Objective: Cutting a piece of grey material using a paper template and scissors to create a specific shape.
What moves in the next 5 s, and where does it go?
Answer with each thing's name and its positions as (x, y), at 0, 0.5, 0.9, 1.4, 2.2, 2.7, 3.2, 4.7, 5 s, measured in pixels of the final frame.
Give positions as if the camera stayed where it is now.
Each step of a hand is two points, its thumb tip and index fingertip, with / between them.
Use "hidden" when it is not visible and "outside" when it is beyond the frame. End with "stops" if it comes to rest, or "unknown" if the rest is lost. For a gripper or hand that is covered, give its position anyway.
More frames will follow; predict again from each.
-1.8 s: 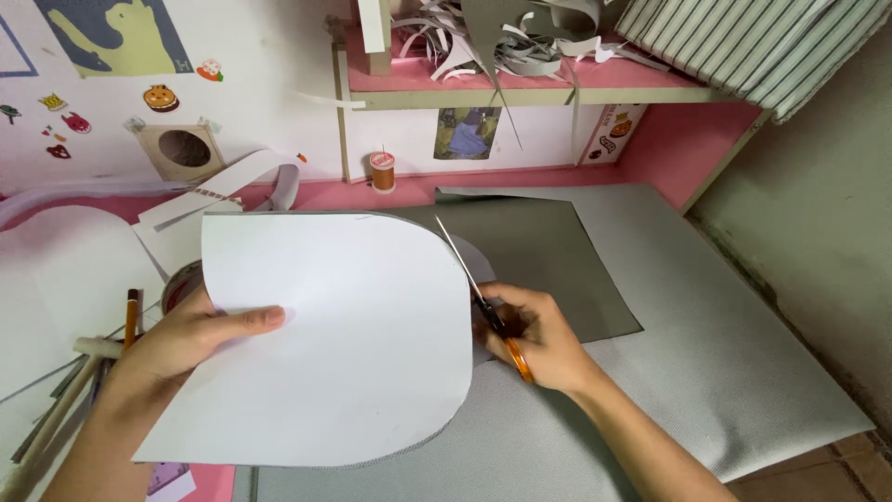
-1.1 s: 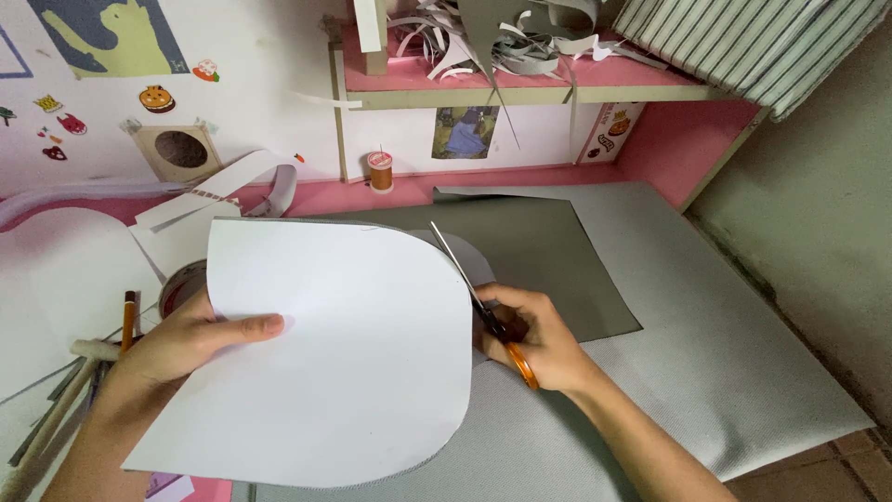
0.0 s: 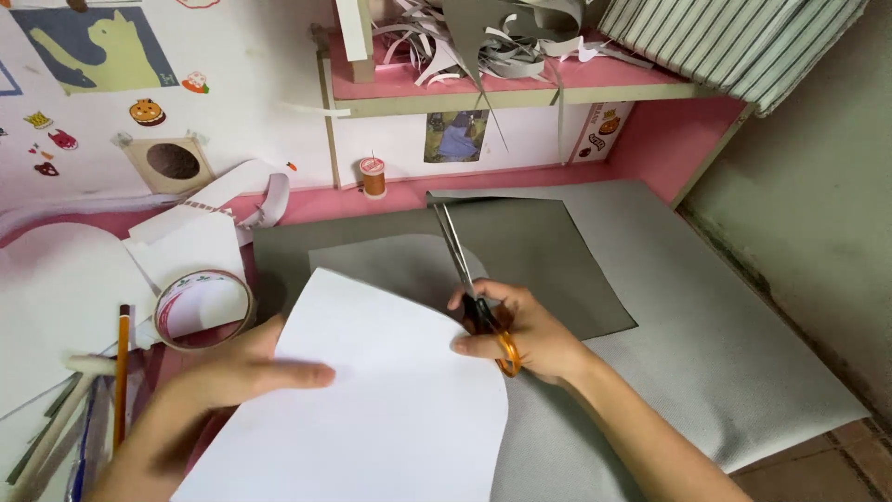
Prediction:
white paper template with grey material backing: (360, 404) (381, 284) (361, 266) (299, 223) (307, 225) (325, 233) (323, 232) (319, 230) (317, 227)
orange and black scissors: (471, 297) (536, 255) (529, 253) (542, 247) (480, 289) (490, 282) stops
left hand: (322, 386)/(341, 341) (351, 359)/(348, 295) (339, 332)/(334, 305) (301, 301)/(288, 267) (316, 309)/(315, 302) (339, 316)/(334, 297) (336, 315)/(334, 298) (340, 312)/(332, 294) (333, 312)/(332, 302)
right hand: (456, 350)/(454, 311) (487, 282)/(510, 257) (487, 285)/(503, 257) (506, 263)/(519, 240) (461, 317)/(469, 311) (465, 302)/(475, 302) stops

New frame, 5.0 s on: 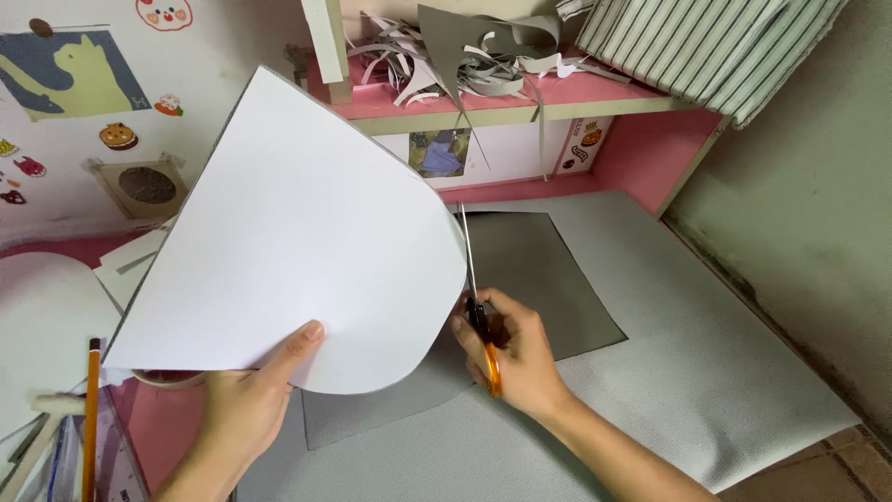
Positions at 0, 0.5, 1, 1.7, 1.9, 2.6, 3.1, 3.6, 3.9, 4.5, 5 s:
left hand: (315, 340)/(314, 329) (312, 337)/(308, 324) (317, 342)/(316, 331) (318, 342)/(302, 307) (305, 345)/(306, 331) (296, 338)/(281, 309) (295, 344)/(284, 314) (286, 343)/(279, 322) (283, 341)/(276, 316) (294, 350)/(293, 331) (287, 348)/(286, 330)

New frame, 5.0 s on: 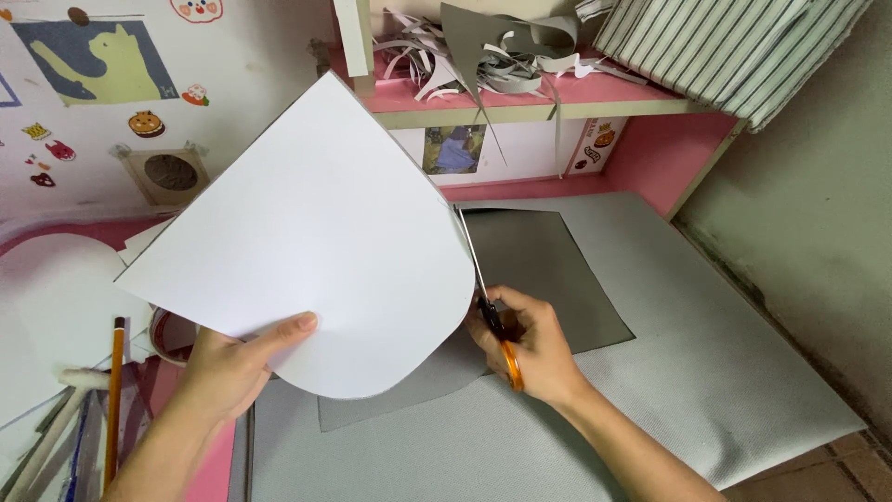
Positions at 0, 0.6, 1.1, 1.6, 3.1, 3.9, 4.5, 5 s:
white paper template with grey material backing: (315, 245) (320, 251) (323, 255) (321, 255) (334, 266) (330, 265) (321, 263) (331, 275)
left hand: (305, 333)/(304, 315) (304, 337)/(303, 317) (310, 338)/(304, 308) (309, 334)/(298, 294) (317, 341)/(314, 319) (308, 341)/(307, 325) (294, 343)/(292, 307) (297, 352)/(294, 310)

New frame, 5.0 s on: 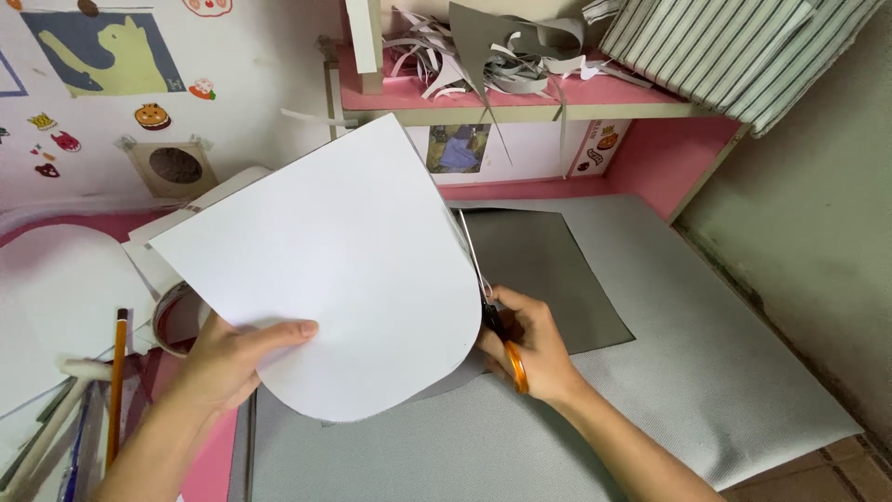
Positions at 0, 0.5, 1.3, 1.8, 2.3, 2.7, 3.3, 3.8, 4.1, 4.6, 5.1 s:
white paper template with grey material backing: (334, 271) (329, 271) (338, 277) (333, 275) (331, 274) (332, 276) (342, 290) (340, 290) (350, 301) stops
left hand: (300, 347)/(297, 305) (306, 334)/(300, 326) (310, 337)/(313, 333) (306, 336)/(303, 329) (301, 338)/(301, 327) (303, 336)/(300, 320) (310, 341)/(304, 337) (308, 342)/(303, 308) (313, 347)/(310, 303) (313, 352)/(315, 345) (317, 348)/(318, 320)
right hand: (473, 334)/(464, 319) (472, 333)/(469, 328) (470, 329)/(475, 331) (476, 337)/(465, 326) (477, 339)/(464, 331) (475, 338)/(467, 333) (483, 336)/(472, 334) (469, 331)/(458, 320) (483, 336)/(479, 332) (469, 333)/(461, 321) (470, 337)/(457, 310)

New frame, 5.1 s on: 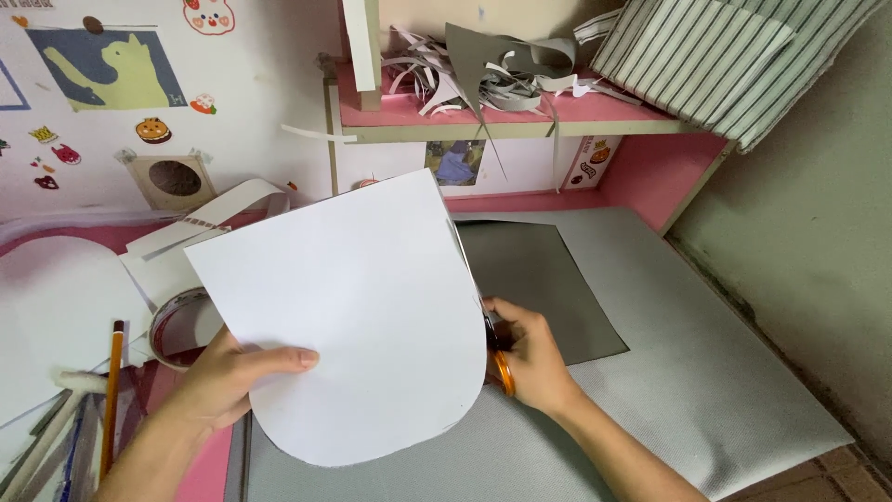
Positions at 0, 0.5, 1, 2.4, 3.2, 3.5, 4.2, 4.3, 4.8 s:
white paper template with grey material backing: (350, 317) (360, 332) (359, 331) (362, 334) (369, 346) (367, 345) (367, 343) (368, 346) (375, 355)
left hand: (315, 362)/(316, 334) (318, 374)/(321, 331) (318, 374)/(325, 329) (319, 376)/(326, 333) (325, 383)/(328, 338) (323, 380)/(325, 323) (324, 380)/(328, 335) (324, 381)/(326, 329) (330, 389)/(338, 342)
right hand: (467, 350)/(454, 323) (471, 345)/(461, 330) (470, 342)/(459, 327) (469, 343)/(458, 323) (463, 338)/(464, 325) (467, 338)/(459, 317) (480, 340)/(461, 316) (474, 337)/(473, 330) (470, 334)/(469, 315)

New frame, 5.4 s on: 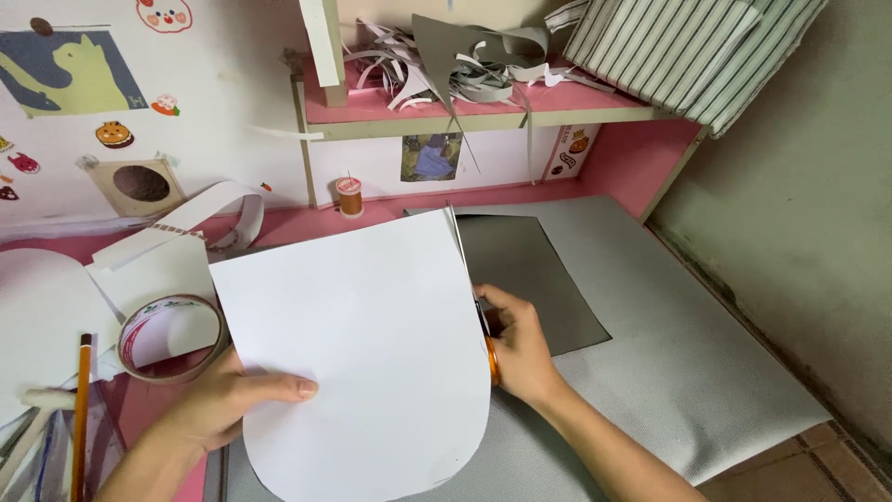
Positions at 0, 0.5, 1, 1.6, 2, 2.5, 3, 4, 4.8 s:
white paper template with grey material backing: (355, 356) (358, 356) (356, 358) (360, 358) (365, 367) (367, 368) (368, 367) (354, 417) (345, 324)
left hand: (310, 394)/(317, 343) (308, 395)/(315, 338) (309, 395)/(317, 345) (313, 396)/(318, 348) (313, 404)/(321, 350) (316, 401)/(324, 346) (316, 403)/(324, 350) (303, 414)/(305, 350) (261, 311)/(265, 300)
right hand: (461, 333)/(444, 309) (449, 332)/(462, 329) (456, 333)/(450, 316) (466, 331)/(448, 312) (457, 328)/(457, 312) (464, 327)/(456, 310) (462, 327)/(452, 307) (449, 357)/(445, 334) (460, 335)/(469, 316)

